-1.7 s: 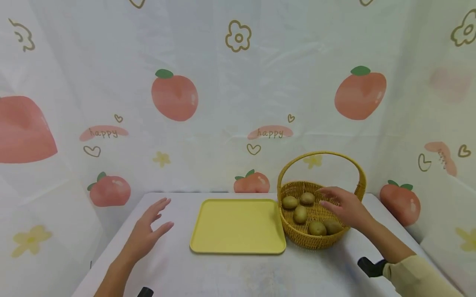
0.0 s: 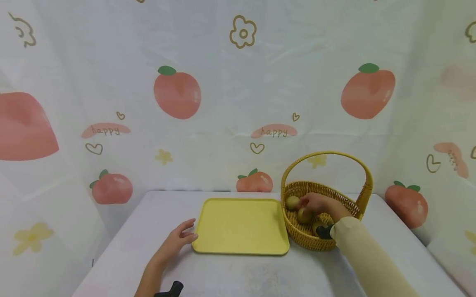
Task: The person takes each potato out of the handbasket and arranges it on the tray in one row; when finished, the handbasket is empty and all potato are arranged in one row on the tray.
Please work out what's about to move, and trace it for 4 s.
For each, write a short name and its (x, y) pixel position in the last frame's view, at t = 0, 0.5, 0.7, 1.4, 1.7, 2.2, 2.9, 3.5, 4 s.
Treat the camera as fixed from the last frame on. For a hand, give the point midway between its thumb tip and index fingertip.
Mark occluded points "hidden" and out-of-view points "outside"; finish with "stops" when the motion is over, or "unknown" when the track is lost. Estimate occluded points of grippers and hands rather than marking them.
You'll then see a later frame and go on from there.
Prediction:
small yellow-brown potato: (304, 215) (302, 208) (300, 224) (300, 224) (300, 224) (304, 227) (301, 213) (266, 207) (238, 213)
left hand: (194, 229) (194, 233) (195, 236) (195, 237) stops
right hand: (300, 215) (300, 208) (302, 200) (296, 224) (297, 227) (300, 230) (297, 212) (261, 205) (233, 214)

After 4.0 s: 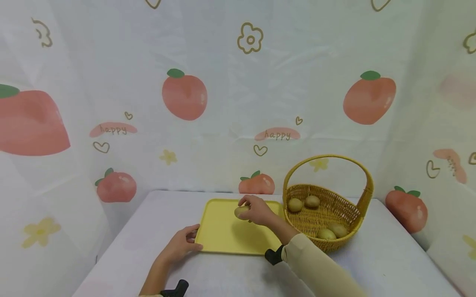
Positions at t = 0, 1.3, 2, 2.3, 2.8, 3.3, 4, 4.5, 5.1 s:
small yellow-brown potato: (243, 212) (215, 229) (206, 228) stops
right hand: (237, 214) (209, 232) (200, 230) (204, 231) (210, 230) (238, 220) (288, 209) (295, 196) (287, 207)

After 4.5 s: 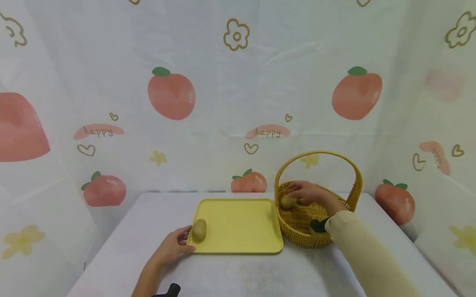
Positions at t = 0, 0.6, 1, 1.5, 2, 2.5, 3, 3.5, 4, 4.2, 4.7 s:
small yellow-brown potato: (288, 201) (285, 202) (286, 207) (289, 212) (289, 204) (285, 207) (266, 213) (244, 220) (225, 226) (218, 228) (213, 230)
right hand: (286, 193) (279, 205) (283, 212) (288, 215) (285, 205) (278, 209) (261, 216) (239, 222) (220, 228) (215, 230) (208, 232)

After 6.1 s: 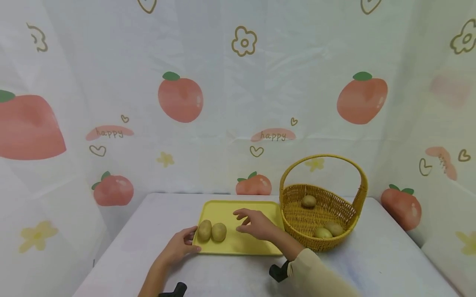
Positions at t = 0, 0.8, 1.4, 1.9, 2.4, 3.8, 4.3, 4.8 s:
small yellow-brown potato: (309, 201) (309, 201) (309, 201) (309, 201) (308, 202) (301, 197) (287, 205) (262, 218)
right hand: (232, 224) (277, 204) (293, 189) (300, 190) (303, 200) (294, 201) (281, 207) (256, 221)

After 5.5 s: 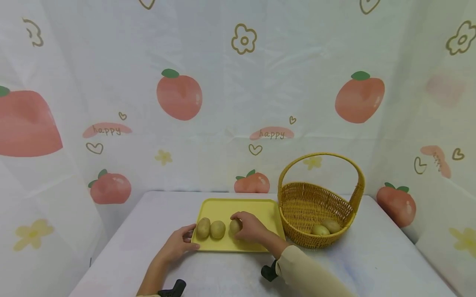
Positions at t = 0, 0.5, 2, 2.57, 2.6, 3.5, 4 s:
right hand: (232, 231) (226, 233) (235, 226) (263, 216) (265, 215) (306, 224) (308, 235)

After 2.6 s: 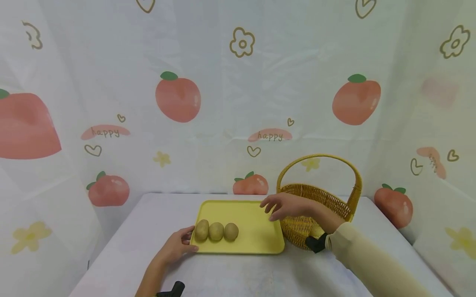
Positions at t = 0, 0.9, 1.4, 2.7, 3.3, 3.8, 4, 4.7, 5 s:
small pale yellow potato: (319, 231) (319, 231) (317, 231) (296, 212) (268, 216) (255, 222) (251, 222) (245, 230) (246, 231)
right hand: (263, 216) (304, 225) (306, 236) (290, 211) (261, 216) (246, 222) (243, 221) (241, 229) (242, 230)

